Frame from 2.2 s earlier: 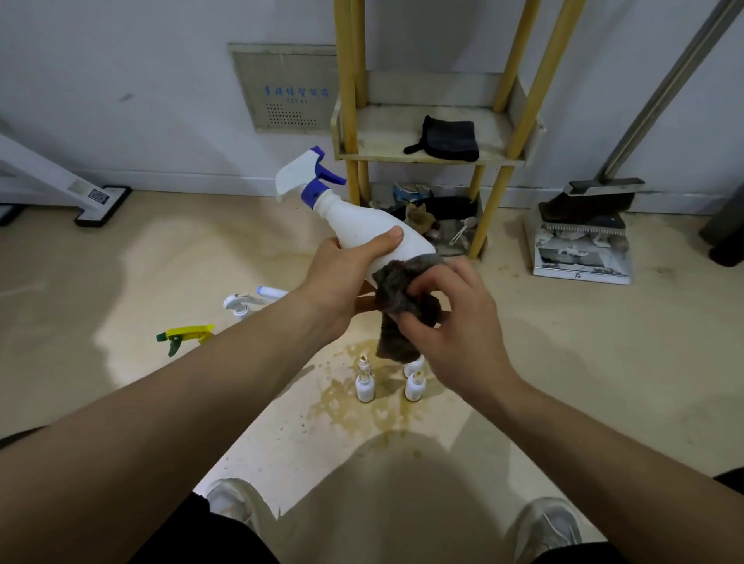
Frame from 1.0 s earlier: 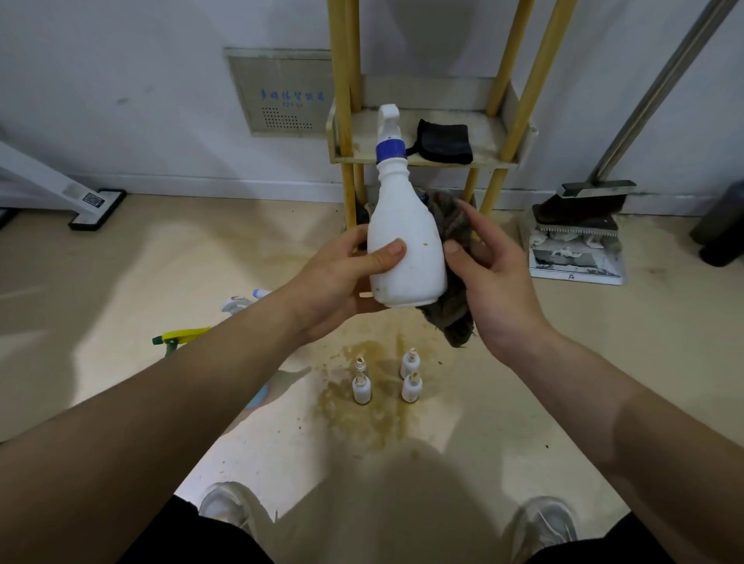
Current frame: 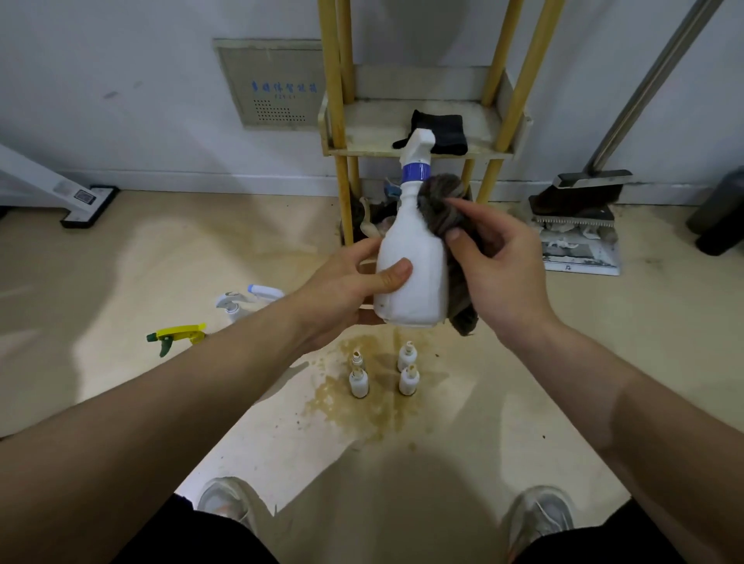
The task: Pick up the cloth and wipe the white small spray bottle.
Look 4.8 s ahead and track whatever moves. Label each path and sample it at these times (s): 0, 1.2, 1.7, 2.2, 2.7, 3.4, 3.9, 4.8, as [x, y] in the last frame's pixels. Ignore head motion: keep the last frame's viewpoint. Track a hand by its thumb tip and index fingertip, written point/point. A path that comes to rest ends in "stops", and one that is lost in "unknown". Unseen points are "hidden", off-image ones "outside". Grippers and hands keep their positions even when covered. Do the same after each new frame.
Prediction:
white trigger spray bottle with blue collar: [412, 250] [378, 213] [397, 247] [413, 298] [395, 306] [402, 305] [404, 300] [410, 295]
dark gray cloth: [451, 244] [382, 265] [442, 237] [433, 246] [404, 249] [439, 264] [441, 272] [450, 275]
left hand: [409, 266]/[410, 248] [365, 216]/[384, 239] [404, 252]/[363, 214] [433, 289]/[383, 215] [412, 288]/[394, 232] [411, 278]/[400, 244] [409, 276]/[390, 240] [408, 294]/[401, 241]
right hand: [453, 231]/[444, 197] [410, 306]/[374, 280] [459, 249]/[442, 212] [444, 250]/[432, 209] [415, 273]/[398, 228] [431, 259]/[435, 244] [434, 257]/[430, 241] [446, 253]/[443, 237]

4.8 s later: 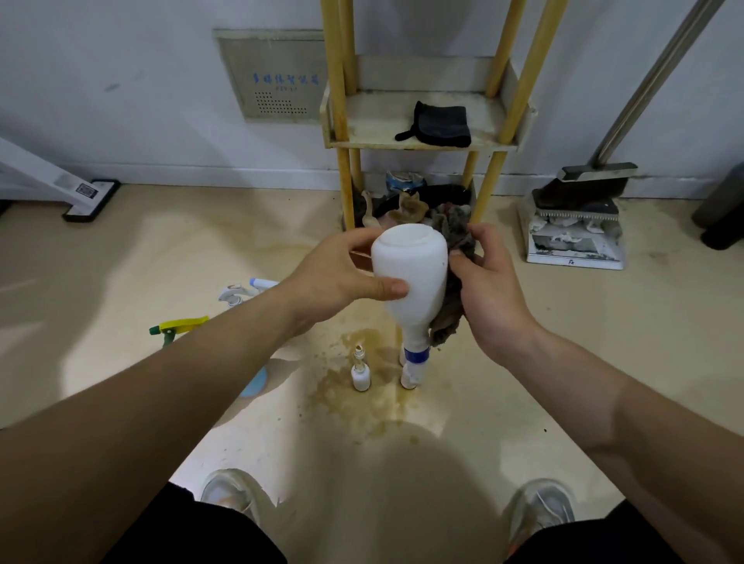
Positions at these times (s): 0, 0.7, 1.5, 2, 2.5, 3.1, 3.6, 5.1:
white trigger spray bottle with blue collar: [413, 287] [411, 278] [395, 284] [395, 266] [410, 283] [386, 284] [394, 279] [398, 284]
dark gray cloth: [453, 267] [458, 249] [440, 251] [432, 265] [439, 294] [448, 300] [440, 258] [419, 290]
left hand: [411, 286]/[404, 233] [389, 265]/[378, 231] [419, 268]/[381, 237] [417, 301]/[390, 233] [421, 322]/[416, 243] [336, 274]/[326, 290] [344, 255]/[343, 252] [395, 281]/[396, 260]
right hand: [449, 245]/[446, 229] [450, 243]/[455, 222] [433, 241]/[434, 225] [435, 248]/[432, 227] [395, 275]/[451, 234] [415, 287]/[441, 238] [441, 267]/[432, 239] [391, 303]/[392, 267]

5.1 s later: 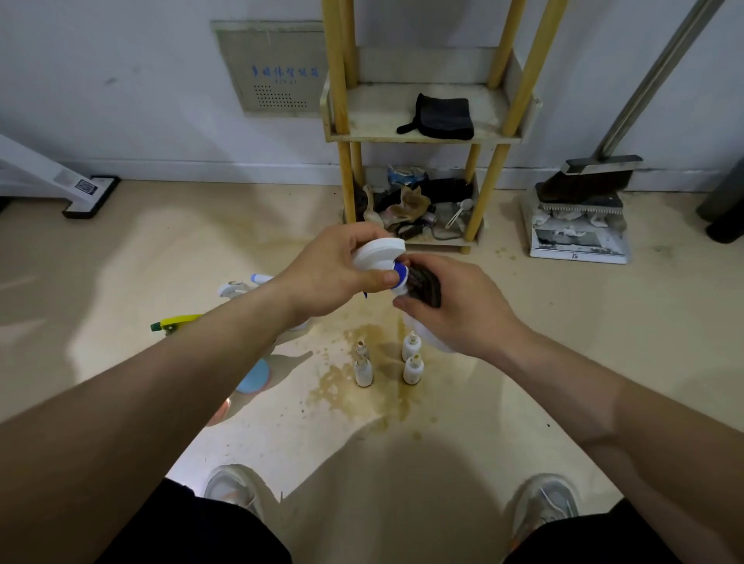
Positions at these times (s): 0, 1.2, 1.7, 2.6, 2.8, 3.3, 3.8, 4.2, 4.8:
white trigger spray bottle with blue collar: [401, 279] [387, 283] [400, 259] [389, 255] [380, 253] [422, 270] [418, 305] [412, 325] [313, 357]
dark gray cloth: [422, 285] [409, 283] [423, 254] [451, 253] [449, 249] [460, 282] [430, 291] [453, 322] [383, 375]
left hand: [398, 275]/[399, 254] [388, 272]/[380, 266] [391, 263]/[386, 219] [396, 259]/[396, 221] [384, 250]/[384, 220] [383, 260]/[386, 225] [393, 291]/[407, 261] [382, 313]/[410, 302] [303, 335]/[324, 312]
right hand: [394, 298]/[395, 262] [398, 291]/[400, 267] [422, 266]/[420, 226] [421, 257]/[411, 240] [415, 280]/[405, 262] [455, 240]/[443, 227] [422, 271]/[406, 266] [429, 285]/[416, 287] [354, 329]/[348, 330]

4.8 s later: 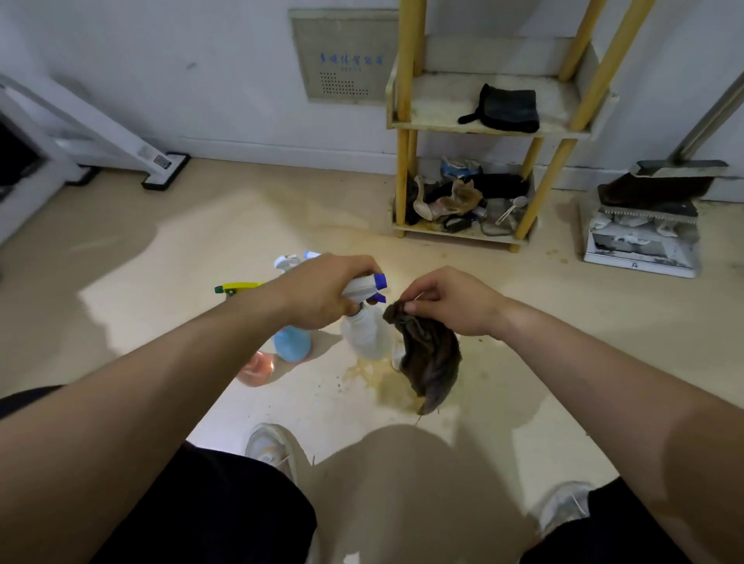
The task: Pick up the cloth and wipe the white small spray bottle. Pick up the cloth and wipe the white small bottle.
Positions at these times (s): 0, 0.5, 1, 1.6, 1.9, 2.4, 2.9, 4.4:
white trigger spray bottle with blue collar: [365, 326] [290, 369] [283, 372] [296, 376] stops
dark gray cloth: [428, 352] [366, 361] [354, 361] [376, 335] [435, 322] [484, 346] [446, 392] [495, 244]
small white mist bottle: [401, 353] [401, 353] [401, 353] [401, 353] [401, 353] [401, 353] [401, 353] [449, 279]
left hand: [356, 305]/[377, 287] [288, 357]/[303, 336] [283, 354]/[290, 340] [339, 315]/[338, 313] [425, 285]/[439, 304] [478, 329]/[473, 323] [393, 366]/[380, 347] [467, 294]/[468, 257]
right hand: [404, 306]/[397, 307] [334, 326]/[332, 330] [328, 334]/[326, 340] [361, 303]/[354, 307] [426, 292]/[424, 289] [477, 340]/[477, 336] [440, 389]/[447, 386] [486, 241]/[477, 205]

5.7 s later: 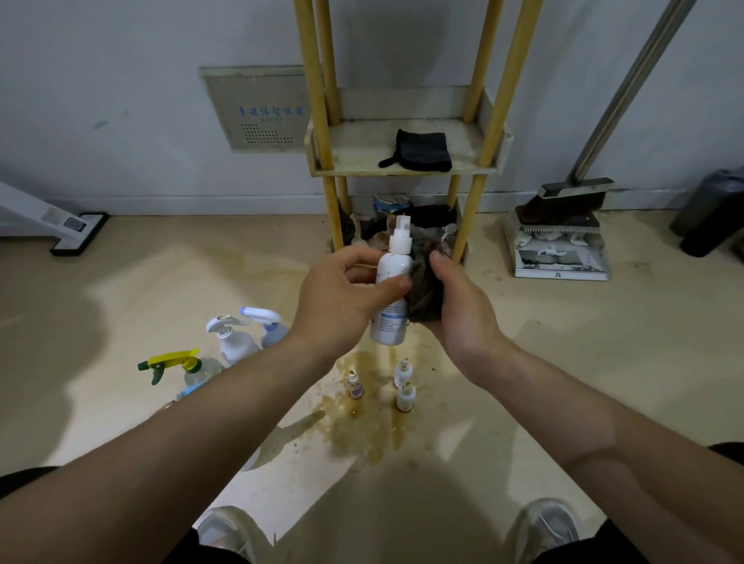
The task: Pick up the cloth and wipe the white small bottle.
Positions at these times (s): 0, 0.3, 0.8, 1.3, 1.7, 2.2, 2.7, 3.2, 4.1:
dark gray cloth: [425, 279] [426, 280] [407, 279] [405, 278] [425, 272] [387, 280] [420, 276] [417, 277] [423, 262]
small white mist bottle: [392, 291] [399, 294] [388, 300] [389, 295] [398, 288] [365, 274] [390, 281] [386, 272] [389, 298]
left hand: [408, 282]/[395, 263] [380, 283]/[394, 268] [392, 288]/[389, 261] [383, 277]/[389, 253] [385, 276]/[388, 242] [358, 258]/[369, 242] [376, 269]/[378, 252] [375, 279]/[377, 250] [399, 282]/[391, 266]
right hand: [428, 254]/[398, 248] [426, 256]/[411, 244] [406, 268]/[396, 240] [402, 273]/[396, 230] [421, 256]/[406, 227] [388, 290]/[373, 252] [410, 261]/[406, 232] [417, 264]/[399, 247] [425, 251]/[428, 217]

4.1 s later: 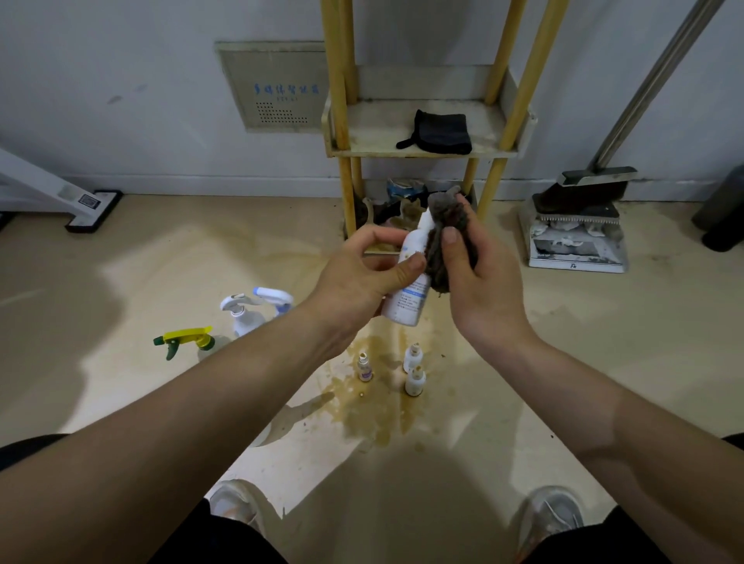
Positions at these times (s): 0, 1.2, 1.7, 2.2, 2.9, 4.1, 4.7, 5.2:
dark gray cloth: [445, 242] [414, 280] [436, 274] [408, 307] [412, 315] [421, 303] [424, 297] [416, 297]
small white mist bottle: [410, 277] [386, 244] [408, 269] [394, 316] [402, 336] [411, 327] [409, 311] [404, 315]
left hand: [421, 261]/[413, 245] [388, 248]/[381, 231] [390, 260]/[398, 249] [381, 248]/[395, 242] [400, 277]/[393, 292] [409, 274]/[399, 296] [400, 264]/[384, 267] [409, 263]/[393, 282]
right hand: [449, 230]/[452, 196] [402, 280]/[399, 241] [424, 250]/[407, 247] [398, 302]/[382, 295] [387, 362]/[396, 317] [403, 342]/[409, 321] [400, 331]/[401, 308] [395, 330]/[403, 307]

